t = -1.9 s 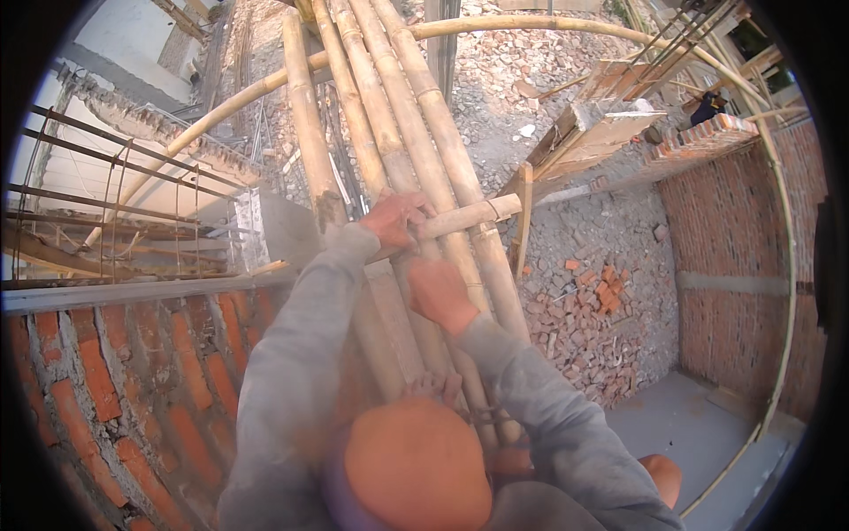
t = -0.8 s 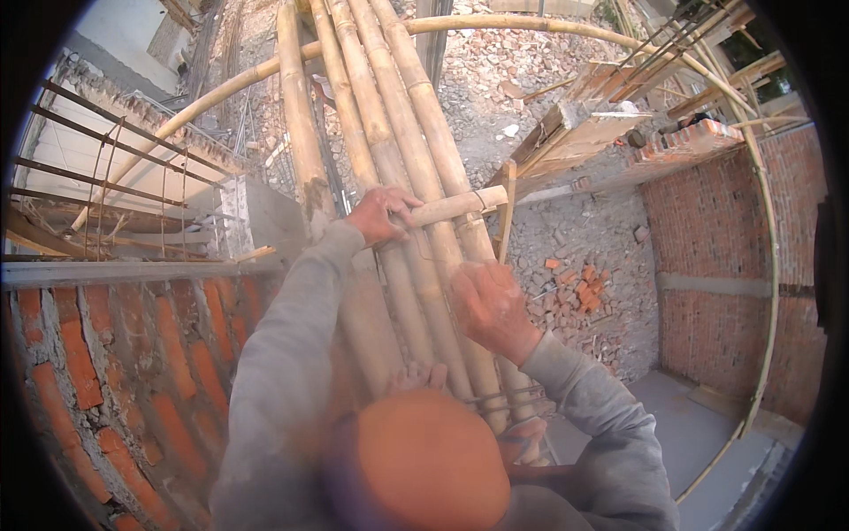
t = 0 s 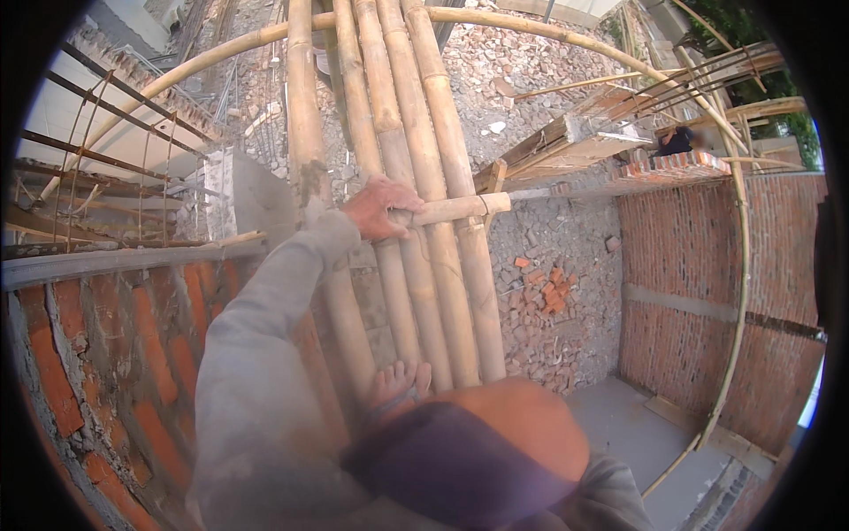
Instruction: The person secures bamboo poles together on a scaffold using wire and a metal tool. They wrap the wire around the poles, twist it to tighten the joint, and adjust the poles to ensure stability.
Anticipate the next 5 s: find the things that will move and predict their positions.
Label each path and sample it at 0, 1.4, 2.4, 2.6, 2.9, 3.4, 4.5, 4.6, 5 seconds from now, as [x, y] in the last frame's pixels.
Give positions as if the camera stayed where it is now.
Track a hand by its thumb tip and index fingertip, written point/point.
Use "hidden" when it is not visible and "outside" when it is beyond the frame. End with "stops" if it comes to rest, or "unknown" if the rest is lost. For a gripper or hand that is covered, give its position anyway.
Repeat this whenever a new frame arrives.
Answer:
long metal pincers: hidden [441, 241] [468, 219] [467, 218] [440, 255] [473, 233] [473, 234] [474, 226] [475, 223]
left hand: [404, 236]/[417, 212] [407, 227]/[417, 210] [399, 243]/[419, 205] [400, 239]/[417, 208] [401, 241]/[417, 209] [401, 243]/[416, 209] [397, 217]/[393, 181] [392, 207]/[388, 175] [403, 251]/[420, 205]
right hand: [478, 415]/[469, 398] [515, 272]/[491, 235] [521, 215]/[531, 215] [526, 214]/[531, 203] [500, 330]/[502, 315] [524, 258]/[541, 249] [542, 256]/[552, 251] [541, 236]/[549, 230] [531, 232]/[542, 223]

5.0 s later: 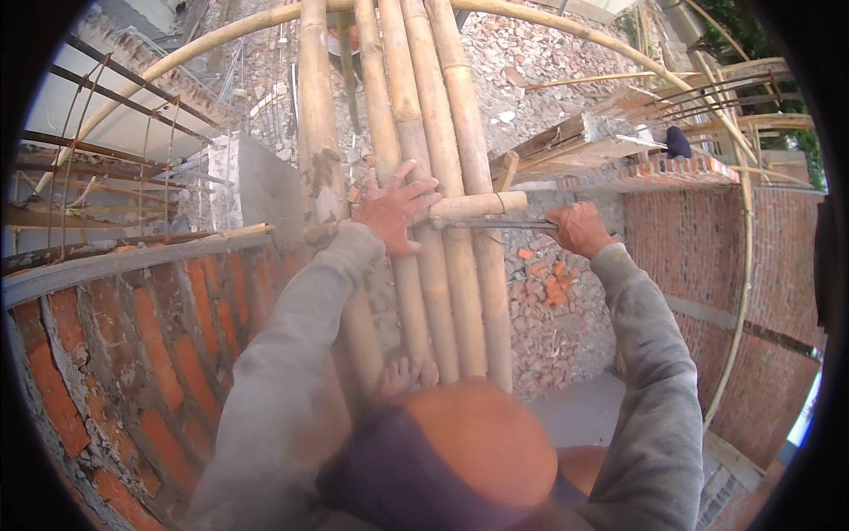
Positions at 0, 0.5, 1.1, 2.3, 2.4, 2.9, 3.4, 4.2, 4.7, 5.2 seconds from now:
long metal pincers: [494, 224] [491, 275] [494, 247] [495, 245] [496, 242] [481, 277] [477, 266] [491, 245] [487, 275] [491, 266]
left hand: [415, 246]/[435, 199] [412, 244]/[433, 198] [412, 247]/[434, 198] [412, 246]/[439, 198] [412, 245]/[439, 197] [412, 245]/[438, 195] [399, 201]/[402, 153] [357, 189]/[339, 152] stops
right hand: [544, 232]/[556, 223] [525, 329]/[527, 330] [541, 281]/[542, 272] [555, 277]/[560, 265] [554, 274]/[559, 262] [507, 327]/[513, 323] [526, 337]/[530, 330] [551, 268]/[557, 264] [525, 313]/[521, 334] [536, 320]/[531, 312]

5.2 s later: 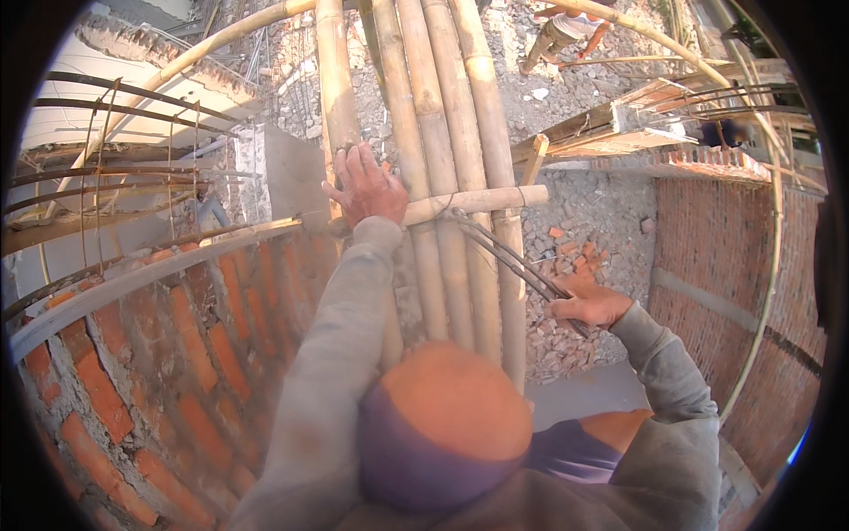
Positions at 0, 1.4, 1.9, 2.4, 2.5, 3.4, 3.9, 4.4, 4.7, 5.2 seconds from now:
long metal pincers: [509, 260] [502, 256] [498, 261] [493, 260] [498, 255] [481, 276] [480, 282] [472, 283] [470, 302] [474, 305]
thin piece of tie wire: [448, 211] [449, 211] [449, 212] [446, 212] [447, 211] [447, 215] [467, 213] [446, 208] [446, 208] [439, 241]
left hand: [384, 173]/[361, 146] [325, 237]/[317, 232] [338, 208]/[342, 201] [324, 204]/[324, 204] [325, 202]/[313, 211] [329, 197]/[302, 202] [369, 232]/[347, 204] [343, 237]/[354, 227] [356, 224]/[367, 209] [440, 233]/[449, 220]
right hand: [548, 317]/[546, 307] [544, 310]/[552, 296] [526, 320]/[537, 301] [522, 319]/[535, 315] [522, 313]/[543, 300] [494, 326]/[492, 317] [484, 354]/[470, 347] [503, 334]/[497, 294] [490, 346]/[493, 315] [465, 336]/[479, 307]

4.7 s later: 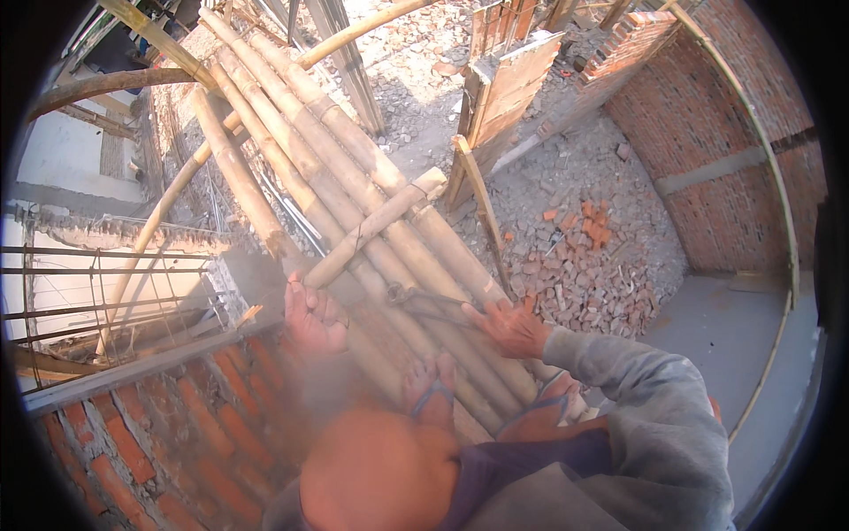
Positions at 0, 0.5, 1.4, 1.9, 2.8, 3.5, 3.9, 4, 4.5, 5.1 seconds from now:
long metal pincers: [440, 307] [444, 307] [451, 307] [451, 307] [451, 307] [451, 307] [451, 307] [451, 307] [465, 310] [347, 166]
thin piece of tie wire: [359, 238] [372, 267] [410, 274] [430, 262] [424, 280] [605, 246] [541, 291] [534, 285] [524, 281] [535, 293]
left hand: [293, 285]/[297, 270] [358, 258]/[364, 245] [388, 267]/[382, 248] [380, 284]/[375, 271] [355, 292]/[353, 293] outside [396, 411]/[403, 365] [415, 295]/[411, 257] [416, 314]/[429, 286] [330, 219]/[313, 197]
right hand: [490, 337]/[469, 306] [422, 331]/[407, 296] [446, 292]/[456, 291] [469, 252]/[479, 259] [468, 281]/[477, 283] [623, 260]/[628, 261] [557, 294]/[561, 298] [551, 289]/[556, 294] [540, 284]/[545, 294] [544, 297]/[543, 303]

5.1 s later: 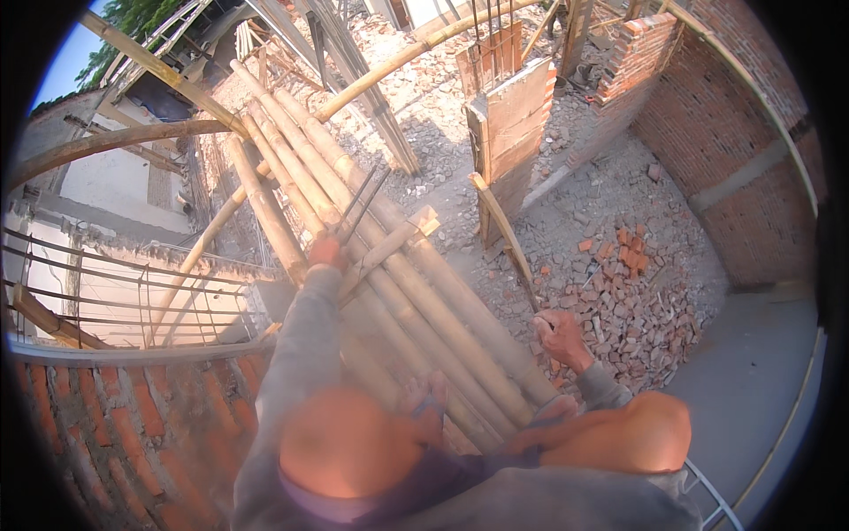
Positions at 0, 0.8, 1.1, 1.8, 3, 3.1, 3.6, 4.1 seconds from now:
thin piece of tie wire: [533, 319] [487, 308] [498, 292] [527, 250] [473, 255] [463, 259] [446, 271] [570, 316]
left hand: [346, 254]/[332, 235] [451, 305]/[460, 301] [453, 278]/[468, 273] [468, 219]/[466, 201] [419, 231]/[428, 234] [423, 250]/[431, 253] [440, 309]/[445, 301] [449, 308]/[461, 291]
right hand: [537, 321]/[537, 327] [498, 319]/[496, 317] [498, 308]/[502, 308] [556, 271]/[549, 279] [509, 259]/[526, 267] [498, 260]/[517, 263] [478, 280]/[492, 284] [579, 323]/[580, 332]

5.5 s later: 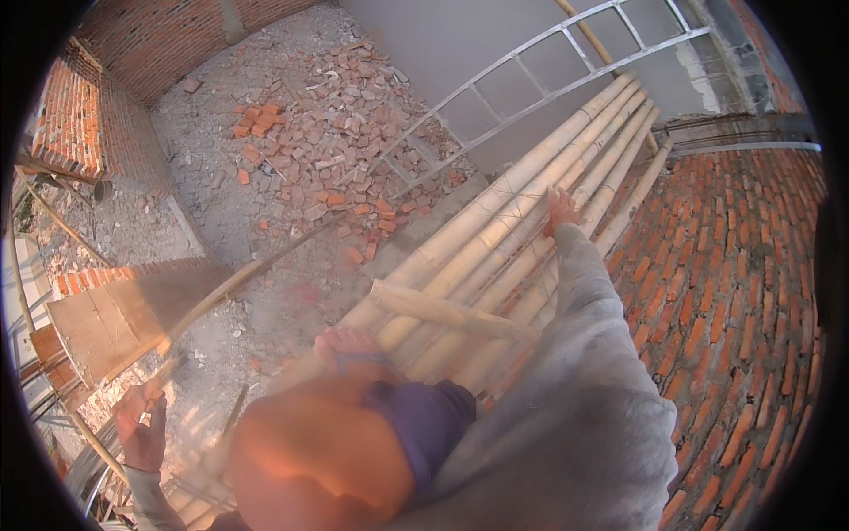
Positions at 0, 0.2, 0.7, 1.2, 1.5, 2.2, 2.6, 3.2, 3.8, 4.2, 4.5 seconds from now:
bundle of thin tie wires: [517, 210] [527, 211] [574, 230] [573, 230] [542, 236] [197, 304] [158, 401] [103, 479] [142, 484] [130, 456] [119, 441]
left hand: [158, 403]/[157, 388] [156, 402]/[154, 384] [152, 390]/[146, 375] [139, 400]/[137, 383] [140, 398]/[135, 383] [163, 374]/[147, 314] [151, 429]/[154, 404] [244, 457]/[231, 454] [199, 509]/[182, 480] [170, 495]/[164, 478] [161, 507]/[153, 492]
right hand: [549, 224]/[550, 202] [552, 220]/[551, 211] [578, 229]/[582, 222] [568, 224]/[582, 219] [536, 237]/[550, 225] [183, 341]/[202, 342] [156, 436]/[163, 428] unknown

